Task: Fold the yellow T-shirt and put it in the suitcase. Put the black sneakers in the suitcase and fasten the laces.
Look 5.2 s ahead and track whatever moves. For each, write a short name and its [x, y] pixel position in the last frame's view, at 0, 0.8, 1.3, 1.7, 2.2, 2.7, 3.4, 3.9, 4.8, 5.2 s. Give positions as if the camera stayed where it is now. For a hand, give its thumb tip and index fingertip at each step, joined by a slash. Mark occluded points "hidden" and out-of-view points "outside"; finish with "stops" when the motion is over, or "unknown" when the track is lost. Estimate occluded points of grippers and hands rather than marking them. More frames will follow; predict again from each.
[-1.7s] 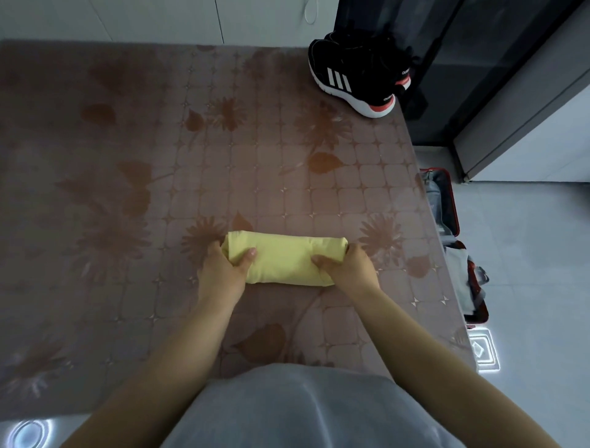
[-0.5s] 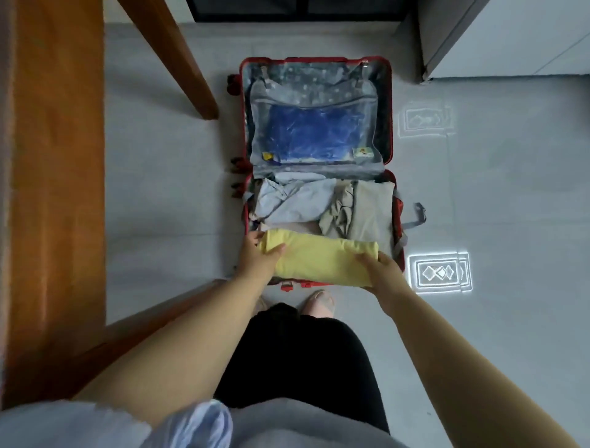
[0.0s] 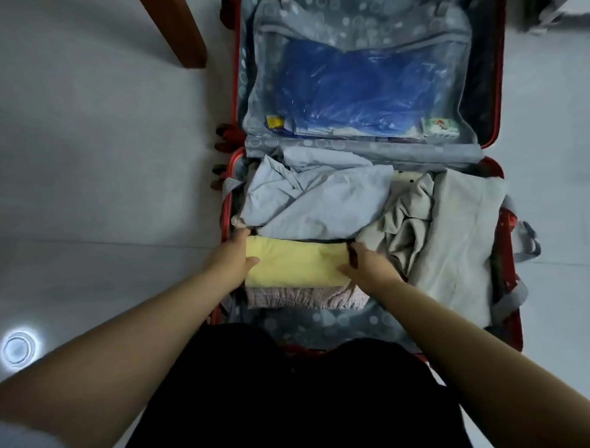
black sneaker with white stripes: hidden hidden hidden hidden hidden hidden hidden [307, 332] [302, 318] [302, 333]
black sneaker with white stripes: hidden hidden hidden hidden hidden hidden hidden [452, 330] [416, 316] [418, 317]
gray strap with buckle socket: hidden hidden hidden hidden hidden hidden hidden [233, 187] [233, 187] [212, 286]
left hand: [259, 258]/[250, 231] [258, 310]/[265, 224] unknown
right hand: [339, 264]/[353, 251] [434, 337]/[412, 235] unknown

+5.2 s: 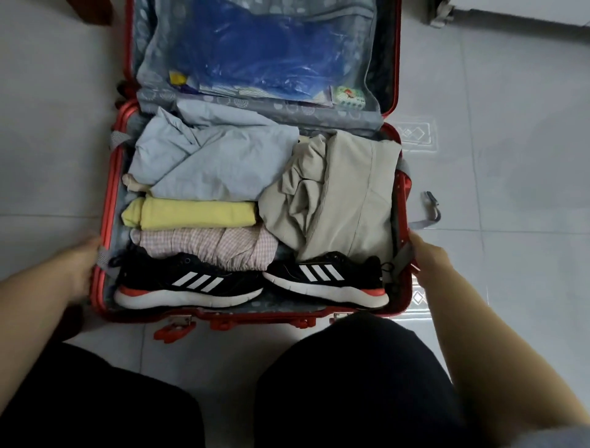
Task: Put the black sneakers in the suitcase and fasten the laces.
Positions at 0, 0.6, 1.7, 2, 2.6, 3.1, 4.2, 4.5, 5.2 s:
red hard-shell suitcase: [260, 125] [260, 125] [260, 125] [260, 125] [260, 125] [260, 125] [260, 125] [260, 125] [303, 115]
gray strap with buckle socket: [107, 259] [144, 178] [160, 173] [161, 174] [165, 171] [172, 176] [197, 216] stops
gray strap with buckle clip: [419, 226] [407, 206] [325, 193] [322, 190] [322, 189] [318, 194] [318, 208] stops
left hand: [103, 240]/[112, 250] [160, 212]/[154, 186] [190, 198]/[190, 173] [194, 196]/[193, 171] [197, 191]/[196, 170] [201, 199]/[203, 178] [284, 156]/[267, 105] [315, 137]/[289, 88] outside
right hand: [403, 231]/[401, 247] [391, 188]/[388, 203] [215, 203]/[226, 189] [209, 194]/[221, 175] [214, 195]/[215, 159] [196, 205]/[212, 156] [374, 132]/[386, 100] [394, 72]/[413, 46] [403, 65]/[397, 47]

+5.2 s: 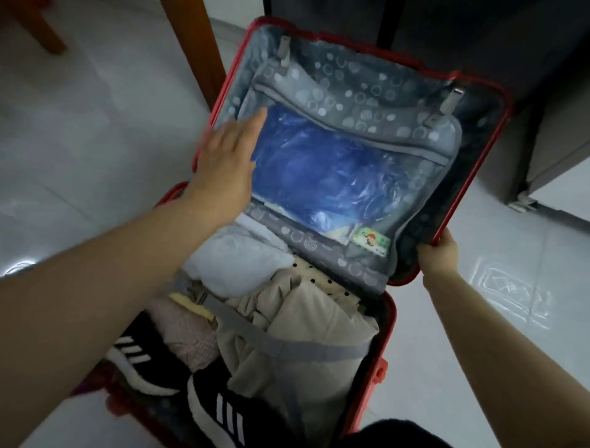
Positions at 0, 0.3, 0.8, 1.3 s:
red hard-shell suitcase: [300, 245] [284, 239] [83, 299] [137, 338]
left hand: [251, 161]/[256, 107] [302, 21]/outside [111, 172]/[124, 68] outside/[11, 335]
right hand: [422, 243]/[424, 223] [426, 267]/[457, 244] unknown

